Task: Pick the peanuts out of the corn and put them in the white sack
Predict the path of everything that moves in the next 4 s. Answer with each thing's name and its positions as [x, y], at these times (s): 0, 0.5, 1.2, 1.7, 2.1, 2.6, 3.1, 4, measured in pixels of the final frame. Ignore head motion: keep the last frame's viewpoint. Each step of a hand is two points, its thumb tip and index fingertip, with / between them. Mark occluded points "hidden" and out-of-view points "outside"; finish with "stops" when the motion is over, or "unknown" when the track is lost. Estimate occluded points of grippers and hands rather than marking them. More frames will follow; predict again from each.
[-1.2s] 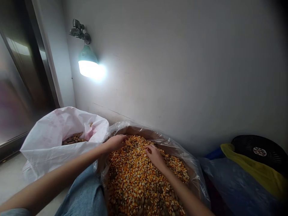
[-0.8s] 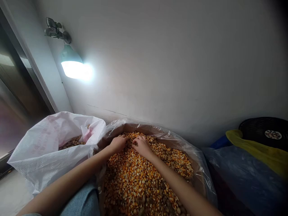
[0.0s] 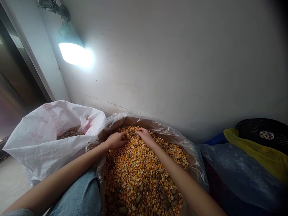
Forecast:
handful of peanuts: hidden hidden hidden hidden [145, 142] [148, 141] [150, 141] [153, 148]
left hand: [126, 141]/[126, 139] [129, 134]/[127, 136] [128, 140]/[127, 138] [128, 130]/[128, 133] [125, 126]/[123, 134] [120, 146]/[117, 144] [121, 131]/[122, 135] [124, 141]/[122, 140]
right hand: [137, 131]/[137, 133] [137, 136]/[141, 139] [141, 136]/[142, 140] [140, 139]/[140, 141] [142, 133]/[142, 141] [128, 158]/[128, 157] [148, 132]/[145, 134] [150, 151]/[150, 149]

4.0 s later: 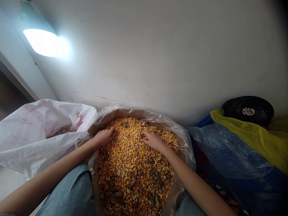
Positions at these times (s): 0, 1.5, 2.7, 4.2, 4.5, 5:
handful of peanuts: [144, 137] [153, 132] [149, 140] [161, 132] [154, 138] [158, 137]
handful of peanuts: hidden [107, 129] hidden [117, 123] stops
left hand: [116, 134]/[114, 133] [112, 123]/[112, 126] [125, 126]/[125, 124] [121, 121]/[121, 121] [122, 124]/[122, 123] [120, 118]/[121, 119]
right hand: [141, 139]/[142, 137] [152, 123]/[151, 128] [145, 143]/[146, 143] [160, 125]/[157, 127] [148, 139]/[147, 140] [154, 130]/[153, 133]

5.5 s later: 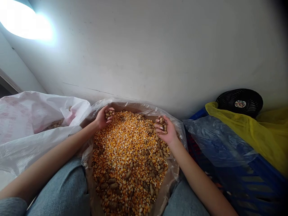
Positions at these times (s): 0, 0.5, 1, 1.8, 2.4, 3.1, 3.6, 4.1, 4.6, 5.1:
handful of peanuts: [162, 125] [153, 131] [157, 130] [163, 125] [150, 137] [150, 138] [152, 129] [42, 97] hidden hidden
handful of peanuts: [109, 114] [110, 116] [110, 118] [111, 115] [113, 116] [116, 117] [52, 104] hidden hidden hidden
left hand: [110, 107]/[113, 110] [121, 120]/[122, 117] [117, 112]/[117, 113] [112, 109]/[113, 110] [126, 121]/[125, 119] [121, 117]/[122, 116] [63, 105]/[63, 100] [10, 133]/[25, 124] [80, 147]/[88, 141] [110, 141]/[111, 141]
right hand: [162, 117]/[160, 119] [149, 133]/[150, 132] [154, 123]/[152, 125] [163, 119]/[162, 121] [147, 141]/[148, 140] [146, 143]/[145, 141] [146, 131]/[146, 131] [41, 93]/[48, 88] [124, 148]/[122, 147] [128, 174]/[122, 168]

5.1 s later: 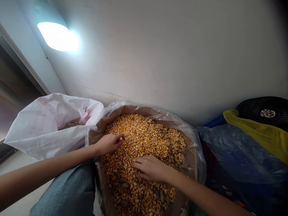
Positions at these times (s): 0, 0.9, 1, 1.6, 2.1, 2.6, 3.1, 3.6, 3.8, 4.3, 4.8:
handful of peanuts: hidden hidden hidden [145, 167] hidden hidden hidden [154, 156] [159, 152] [152, 166] [173, 151]
handful of peanuts: hidden hidden hidden [127, 153] hidden hidden hidden hidden [157, 192] [150, 170] [144, 152]
left hand: [123, 142]/[123, 141] [124, 181]/[122, 175] [123, 181]/[122, 176] [128, 152]/[135, 157] [117, 178]/[119, 176] [128, 173]/[130, 173] [144, 204]/[145, 204] outside [167, 196]/[168, 202] [147, 172]/[144, 168] [150, 151]/[151, 153]
right hand: [140, 175]/[133, 169] [127, 189]/[128, 184] [126, 190]/[127, 184] [146, 164]/[142, 163] [144, 182]/[147, 179] [148, 159]/[150, 168] [139, 175]/[138, 171] [148, 149]/[149, 154] [156, 145]/[155, 149] [152, 172]/[152, 170] [170, 144]/[165, 148]

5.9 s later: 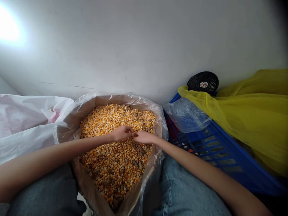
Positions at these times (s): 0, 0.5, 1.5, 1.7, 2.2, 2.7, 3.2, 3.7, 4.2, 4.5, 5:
handful of peanuts: [136, 135] [139, 132] [146, 125] [147, 122] [148, 123] [148, 124] [149, 124] [148, 123] [147, 125] [146, 126] [146, 128]
handful of peanuts: [129, 131] [128, 131] [125, 129] [127, 130] [128, 132] [129, 133] [127, 131] [125, 130] [123, 129] [122, 128] [123, 126]
left hand: [133, 134]/[132, 135] [133, 140]/[132, 142] [129, 126]/[129, 129] [131, 125]/[131, 132] [132, 143]/[133, 142] [133, 134]/[133, 134] [131, 127]/[131, 131] [134, 147]/[136, 146] [136, 137]/[132, 140] [129, 123]/[122, 129] [127, 123]/[124, 126]
right hand: [136, 139]/[138, 143] [136, 133]/[137, 135] [142, 118]/[145, 122] [145, 115]/[146, 119] [139, 140]/[140, 140] unknown

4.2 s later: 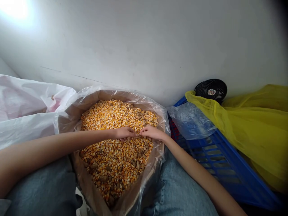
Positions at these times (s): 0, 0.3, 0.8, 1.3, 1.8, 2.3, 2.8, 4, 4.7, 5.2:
handful of peanuts: [149, 125] [148, 126] [147, 128] [147, 130] [159, 122] [147, 126] [162, 117] [141, 109] [133, 90] hidden
handful of peanuts: [126, 127] [125, 126] [126, 123] [127, 127] [130, 138] [128, 129] [126, 119] hidden hidden hidden
left hand: [138, 137]/[133, 139] [133, 122]/[125, 127] [130, 121]/[128, 124] [135, 124]/[132, 128] [140, 135]/[141, 138] [134, 149]/[136, 150] [131, 115]/[133, 117] [117, 94]/[118, 99] [117, 117]/[118, 110] [106, 111]/[107, 110]
right hand: [141, 135]/[140, 137] [146, 129]/[145, 130] [151, 134]/[151, 135] [146, 134]/[147, 135] [158, 115]/[156, 117] [145, 129]/[146, 128] [164, 112]/[162, 112] [138, 109]/[138, 108] [126, 90]/[129, 88] [55, 102]/[53, 97]

